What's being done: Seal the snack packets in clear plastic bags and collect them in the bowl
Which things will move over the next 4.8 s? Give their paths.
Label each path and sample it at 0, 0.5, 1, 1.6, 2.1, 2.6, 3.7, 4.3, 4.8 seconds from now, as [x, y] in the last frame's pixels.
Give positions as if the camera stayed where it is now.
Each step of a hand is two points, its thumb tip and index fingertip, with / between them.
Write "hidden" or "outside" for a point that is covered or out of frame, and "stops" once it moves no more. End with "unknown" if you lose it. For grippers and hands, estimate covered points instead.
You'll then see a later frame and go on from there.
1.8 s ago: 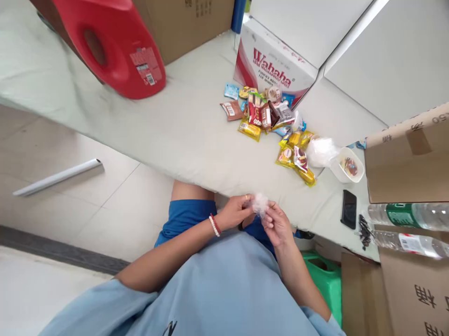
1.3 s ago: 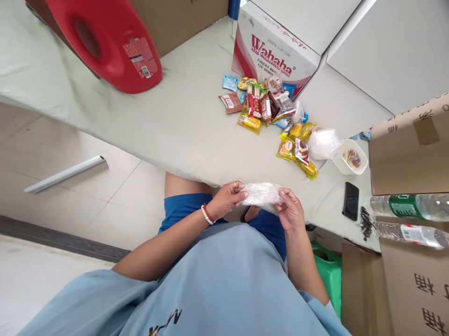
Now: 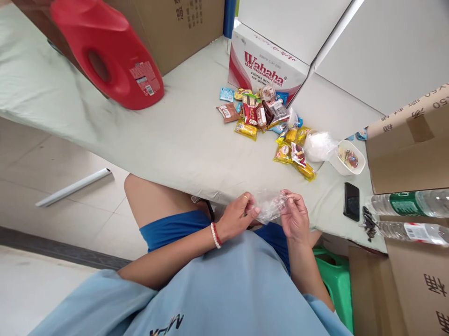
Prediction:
clear plastic bag: [269, 205] [257, 188] [247, 183] [242, 186] [242, 181] [247, 179] [245, 177] [239, 181] [243, 180]
dark brown snack packet: [278, 109] [278, 109] [278, 109] [278, 109] [278, 109] [278, 109] [275, 123] [244, 172] [247, 173]
dark brown snack packet: hidden hidden hidden hidden hidden hidden [272, 126] [245, 186] [266, 173]
left hand: [261, 208]/[255, 209] [238, 188]/[237, 188] [230, 184]/[229, 180] [226, 179]/[217, 172] [212, 157]/[205, 142] [233, 177]/[239, 169] [225, 176]/[230, 163] [225, 175]/[230, 163] [226, 181]/[230, 162]
right hand: [289, 199]/[288, 199] [280, 197]/[279, 197] [263, 181]/[266, 178] [260, 191]/[261, 189] [286, 167]/[287, 167] [269, 179]/[267, 170] [282, 127]/[282, 129] [245, 189]/[243, 169] [261, 179]/[263, 167]

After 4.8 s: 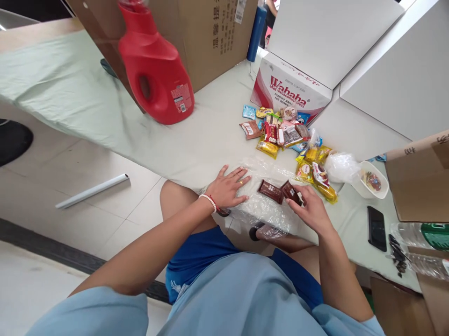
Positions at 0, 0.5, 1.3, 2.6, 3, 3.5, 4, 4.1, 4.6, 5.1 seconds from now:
clear plastic bag: [265, 198] [262, 194] [264, 191] [268, 190] [273, 189] [274, 188] [275, 189] [276, 188] [266, 184] [262, 184]
dark brown snack packet: [270, 191] [281, 190] [264, 190] [264, 190] [270, 191] [272, 193] [273, 193] [273, 192] [264, 184] [264, 185]
left hand: [248, 198]/[253, 178] [249, 197]/[251, 178] [237, 196]/[245, 184] [243, 195]/[248, 194] [264, 195]/[269, 189] [264, 195]/[271, 191] [267, 190]/[271, 184] [267, 189]/[271, 185] [256, 182]/[265, 181] [236, 170]/[241, 173]
right hand: [285, 199]/[287, 187] [283, 197]/[283, 187] [266, 224]/[266, 204] [287, 187]/[288, 192] [293, 179]/[292, 174] [267, 166]/[267, 170] [266, 161]/[271, 169] [267, 160]/[271, 169] [266, 185]/[262, 183] [263, 197]/[256, 188]

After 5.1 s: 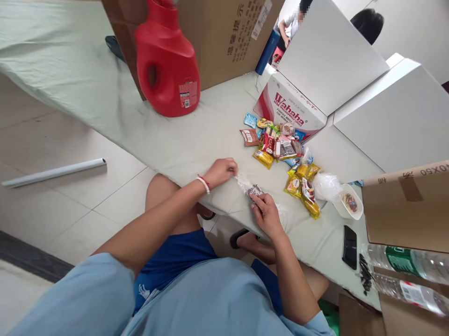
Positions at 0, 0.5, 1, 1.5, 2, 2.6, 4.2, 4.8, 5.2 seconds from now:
clear plastic bag: [254, 192] [256, 194] [266, 197] [266, 199] [259, 192] [271, 197] [349, 204] stops
dark brown snack packet: [256, 193] [256, 193] [265, 198] [265, 199] [258, 192] [271, 197] [349, 204] stops
left hand: [231, 174]/[235, 178] [245, 184]/[242, 182] [261, 203]/[264, 200] [259, 206]/[265, 200] [255, 204]/[265, 199] [267, 203]/[271, 195] [241, 190]/[242, 188] [240, 191]/[242, 190] [239, 192]/[241, 193]
right hand: [253, 205]/[247, 195] [257, 209]/[253, 199] [268, 214]/[262, 208] [276, 204]/[278, 203] [264, 189]/[260, 190] [274, 203]/[268, 197] [353, 209]/[354, 207] [337, 179]/[336, 175] [305, 153]/[309, 153]

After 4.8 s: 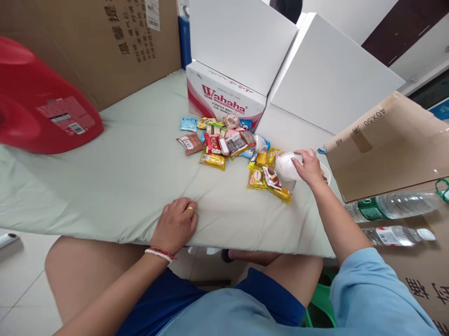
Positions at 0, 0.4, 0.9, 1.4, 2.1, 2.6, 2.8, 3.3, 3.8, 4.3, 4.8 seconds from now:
clear plastic bag: [260, 143] [260, 144] [226, 225] [243, 224] [228, 242] [240, 237] [242, 243] [229, 230] [254, 231] [259, 232] [224, 240]
left hand: [192, 210]/[196, 208] [191, 212]/[196, 211] [220, 230]/[219, 223] [227, 245]/[224, 221] [209, 241]/[205, 242] [201, 228]/[206, 227] [227, 242]/[234, 235] [195, 231]/[192, 229] [189, 226]/[187, 228] [215, 222]/[219, 226] [204, 255]/[207, 256]
right hand: [294, 158]/[293, 153] [255, 142]/[261, 140] [227, 227]/[227, 230] [250, 228]/[246, 224] [254, 226]/[252, 226] [265, 225]/[265, 227] [259, 224]/[261, 227] [254, 228]/[255, 228] [278, 220]/[280, 218] [288, 219]/[290, 218] [259, 244]/[252, 242]

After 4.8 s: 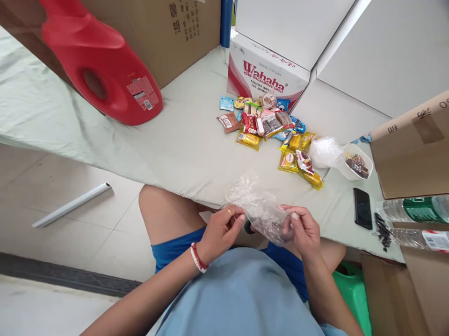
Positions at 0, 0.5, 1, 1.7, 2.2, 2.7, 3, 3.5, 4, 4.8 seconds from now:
clear plastic bag: [260, 207] [247, 218] [252, 188] [244, 187] [246, 187] [244, 187] [244, 188] [247, 187] [241, 193] [241, 190]
white and dark snack packet: [271, 124] [271, 124] [271, 124] [271, 124] [277, 126] [282, 129] [276, 139] [248, 182] [248, 182] [252, 182]
red-edged brown snack packet: [285, 119] [285, 119] [285, 119] [285, 119] [285, 119] [285, 119] [285, 119] [283, 119] [285, 130] [256, 180]
left hand: [245, 215]/[245, 216] [245, 209]/[240, 210] [225, 177]/[220, 179] [234, 176]/[237, 163] [235, 176]/[237, 162] [235, 176]/[237, 162] [235, 176]/[235, 161] [232, 173]/[236, 161] stops
right hand: [292, 215]/[285, 213] [280, 198]/[276, 191] [288, 174]/[289, 176] [282, 183]/[284, 182] unknown

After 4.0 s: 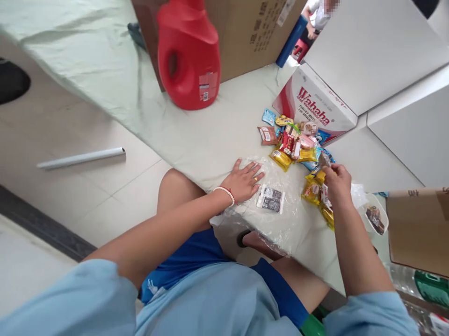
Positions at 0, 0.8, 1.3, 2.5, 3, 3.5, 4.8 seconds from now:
clear plastic bag: [261, 207] [261, 204] [260, 205] [263, 200] [269, 190] [269, 185] [266, 196]
white and dark snack packet: [271, 199] [274, 200] [262, 191] [260, 191] [260, 191] hidden hidden
red-edged brown snack packet: [325, 162] [279, 199] [266, 191] [270, 197] [270, 197] [270, 197] [265, 195]
left hand: [260, 185]/[266, 174] [260, 185]/[266, 174] [259, 182]/[266, 172] [227, 208]/[238, 208] [246, 172]/[240, 176] [261, 191]/[275, 193] [261, 183]/[272, 158]
right hand: [319, 170]/[322, 169] [278, 209]/[278, 190] [264, 201]/[268, 181] [279, 243]/[274, 235] [293, 203]/[290, 204] [280, 180]/[283, 171] [266, 206]/[255, 195]

